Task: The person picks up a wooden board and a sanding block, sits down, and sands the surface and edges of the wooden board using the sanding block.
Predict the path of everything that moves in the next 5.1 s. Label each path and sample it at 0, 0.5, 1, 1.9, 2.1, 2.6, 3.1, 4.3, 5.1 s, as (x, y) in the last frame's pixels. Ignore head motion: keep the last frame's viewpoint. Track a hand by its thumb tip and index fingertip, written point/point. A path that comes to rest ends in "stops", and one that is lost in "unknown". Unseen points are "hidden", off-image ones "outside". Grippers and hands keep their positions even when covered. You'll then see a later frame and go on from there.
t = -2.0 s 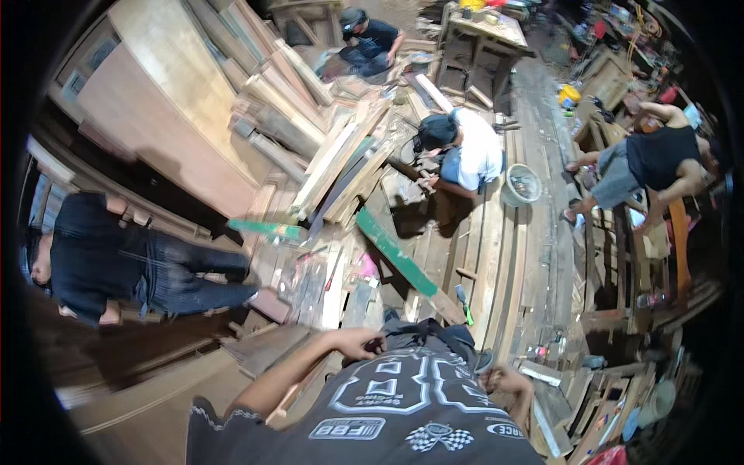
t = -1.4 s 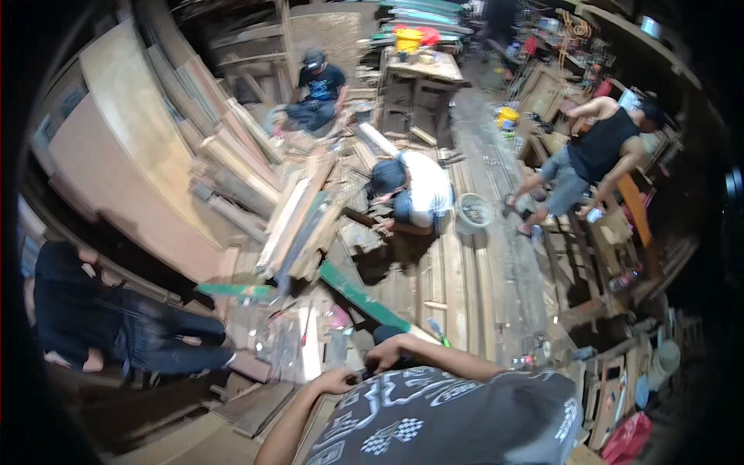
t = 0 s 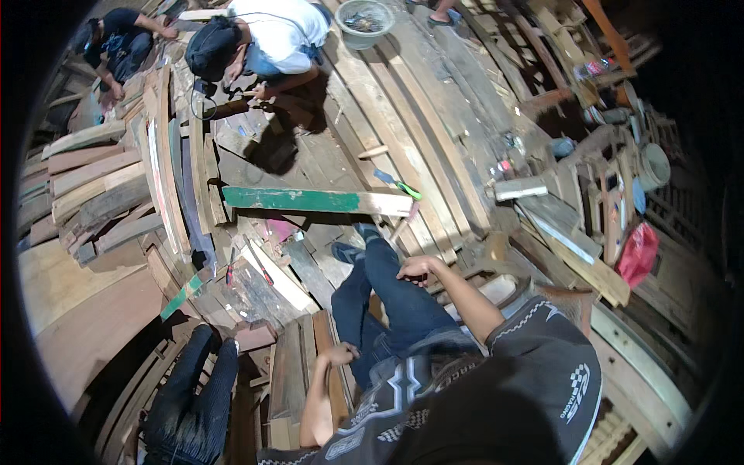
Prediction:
green painted wooden board: (319, 201) (319, 201) (319, 201) (316, 194) (306, 196) (299, 217) (269, 276) (306, 278) (306, 269)
wooden sanding block: (403, 226) (403, 226) (431, 223) (334, 189) (361, 181) (361, 176) (328, 195) (303, 209) (297, 214)
left hand: (355, 355)/(356, 358) (335, 300)/(328, 305) (353, 316)/(348, 323) (380, 185)/(366, 208) (372, 189)/(356, 212) (363, 212)/(342, 235) (332, 284)/(304, 296) (349, 313)/(319, 306) (342, 288)/(314, 280)
right hand: (402, 278)/(402, 281) (408, 231)/(411, 237) (437, 248)/(446, 252) (386, 195)/(391, 197) (405, 185)/(408, 187) (404, 177)/(407, 176) (385, 182)/(389, 182) (339, 186)/(345, 184) (325, 193)/(330, 191)

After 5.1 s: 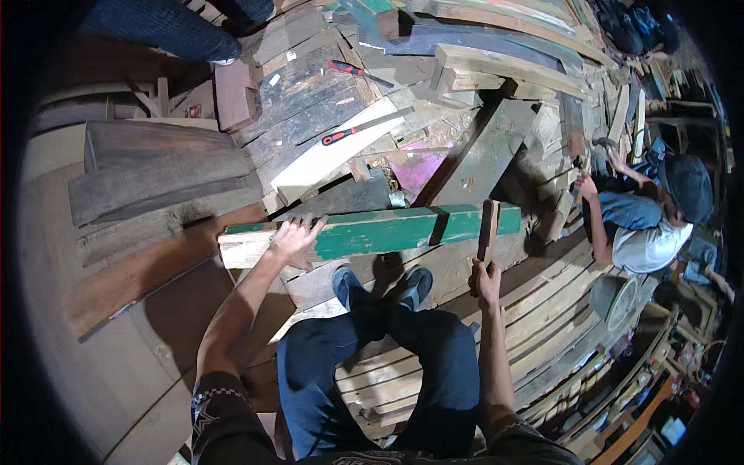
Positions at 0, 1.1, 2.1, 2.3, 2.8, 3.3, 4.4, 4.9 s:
green painted wooden board: (366, 232) (396, 186) (466, 209) (462, 210) (458, 196) (469, 206) (482, 219) (469, 211)
wooden sanding block: (487, 241) (376, 416) (451, 374) (479, 345) (502, 319) (485, 353) (451, 389) (454, 383)
left hand: (308, 269)/(322, 217) (309, 170)/(376, 115) (432, 173)/(478, 168) (411, 169)/(458, 163) (396, 159)/(441, 150) (442, 184)/(487, 173) (470, 244)/(515, 245) (471, 249)/(513, 244)
right hand: (475, 259)/(476, 267) (358, 413)/(351, 411) (438, 370)/(433, 365) (465, 343)/(463, 339) (488, 319)/(488, 313) (476, 345)/(471, 344) (444, 381)/(443, 376) (448, 377)/(446, 375)

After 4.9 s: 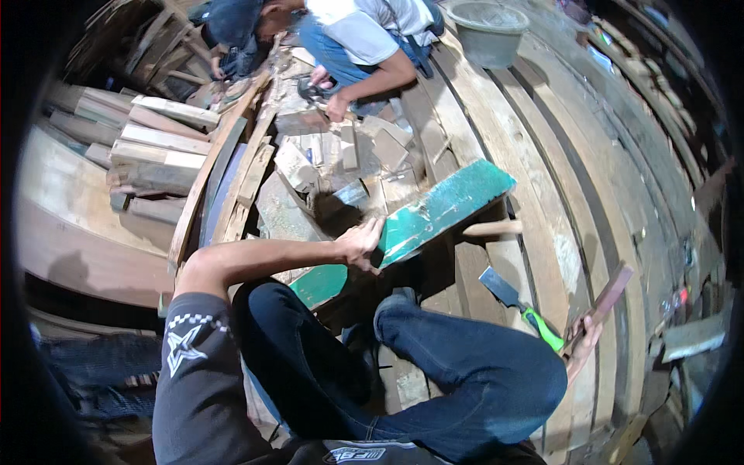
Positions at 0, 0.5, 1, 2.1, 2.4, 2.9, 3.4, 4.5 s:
green painted wooden board: (355, 263) (356, 254) (356, 254) (356, 254) (356, 254) (356, 254) (362, 251) (376, 238)
wooden sanding block: (602, 305) (609, 290) (606, 279) (601, 274) (610, 271) (595, 308) (542, 404) (542, 404)
left hand: (377, 275)/(381, 214) (377, 257)/(382, 191) (323, 213)/(320, 137) (226, 292)/(203, 227) (217, 297)/(198, 247) (249, 281)/(239, 241) (299, 291)/(289, 244) (328, 310)/(311, 254)
right hand: (588, 317)/(587, 315) (594, 305)/(592, 308) (592, 298)/(590, 304) (588, 292)/(586, 299) (597, 285)/(593, 286) (581, 328)/(592, 331) outside unknown

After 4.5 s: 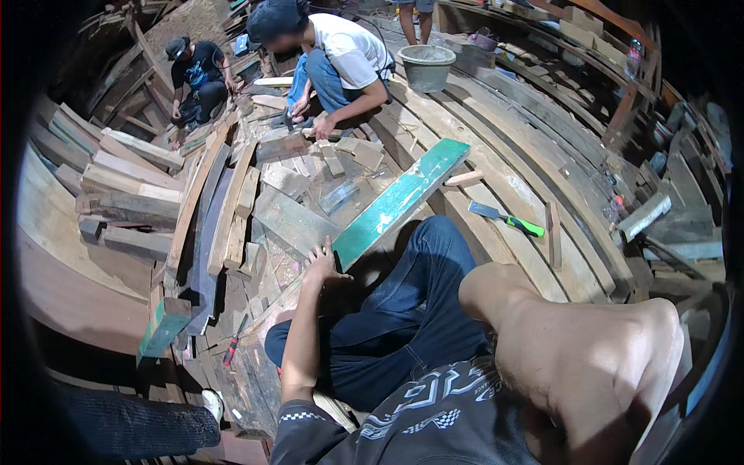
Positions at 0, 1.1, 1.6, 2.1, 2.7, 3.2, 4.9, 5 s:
green painted wooden board: (370, 227) (364, 231) (363, 235) (364, 235) (371, 228) (367, 230) (364, 250) (363, 252)
wooden sanding block: (553, 235) (553, 235) (553, 235) (553, 235) (556, 228) (555, 233) (401, 196) (372, 232)
left hand: (351, 284)/(326, 236) (341, 284)/(319, 248) (342, 288)/(318, 251) (340, 285)/(316, 250) (321, 260)/(321, 247) (330, 281)/(317, 247) (358, 276)/(331, 246) (357, 276)/(332, 247)
right hand: (527, 382)/(552, 430) (641, 303)/(631, 306) (640, 236)/(625, 252) (506, 172)/(504, 177) (528, 239)/(538, 214) (550, 245)/(564, 237) (406, 220)/(407, 192) (396, 241)/(393, 212)

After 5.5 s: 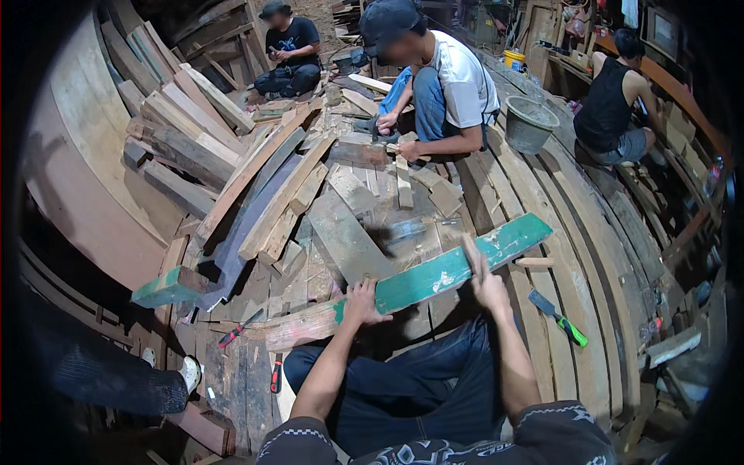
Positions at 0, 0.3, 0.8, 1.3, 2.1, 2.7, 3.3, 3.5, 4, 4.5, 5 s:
green painted wooden board: (406, 287) (399, 292) (418, 283) (435, 273) (422, 280) (420, 280) (431, 277) (429, 278) (432, 279) (427, 279) (445, 276)
wooden sanding block: (475, 260) (472, 263) (441, 282) (511, 238) (497, 256) (490, 247) (504, 255) (507, 264) (541, 247) (506, 264) (548, 251)
right hand: (469, 286)/(480, 258) (476, 284)/(483, 258) (467, 292)/(467, 262) (498, 266)/(503, 239) (505, 275)/(507, 252) (502, 262)/(505, 242) (514, 276)/(518, 251) (522, 277)/(527, 254) (535, 265)/(545, 248) (517, 278)/(522, 254) (538, 271)/(546, 251)

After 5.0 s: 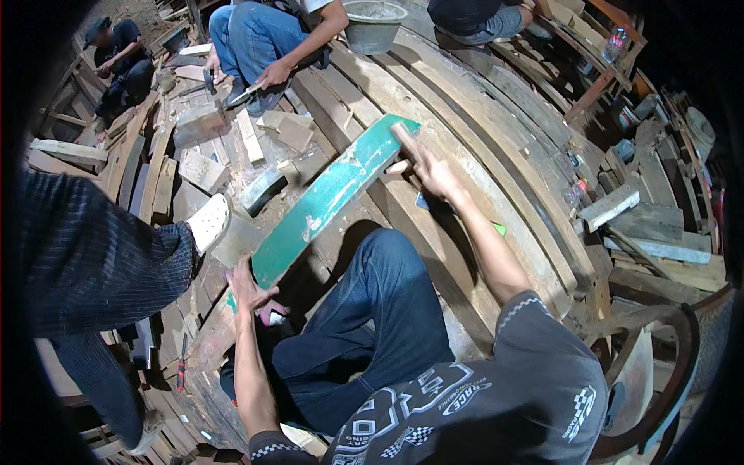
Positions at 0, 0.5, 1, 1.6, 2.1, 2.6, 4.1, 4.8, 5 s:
green painted wooden board: (295, 228) (301, 230) (282, 251) (263, 281) (263, 281) (279, 255) stops
wooden sanding block: (410, 148) (408, 154) (373, 191) (255, 156) (318, 178) (400, 177) (389, 188) (397, 168) (388, 179)
left hand: (270, 292)/(244, 260) (277, 294)/(245, 262) (279, 295)/(248, 263) (159, 230)/(165, 225) (168, 277)/(174, 272) (278, 305)/(242, 258) (280, 300)/(250, 260) stops
right hand: (408, 171)/(409, 148) (409, 181)/(410, 151) (391, 204)/(384, 175) (274, 160)/(275, 144) (336, 192)/(329, 171) (406, 202)/(398, 173) (406, 198)/(414, 174) (397, 184)/(415, 174) (396, 194)/(408, 180)

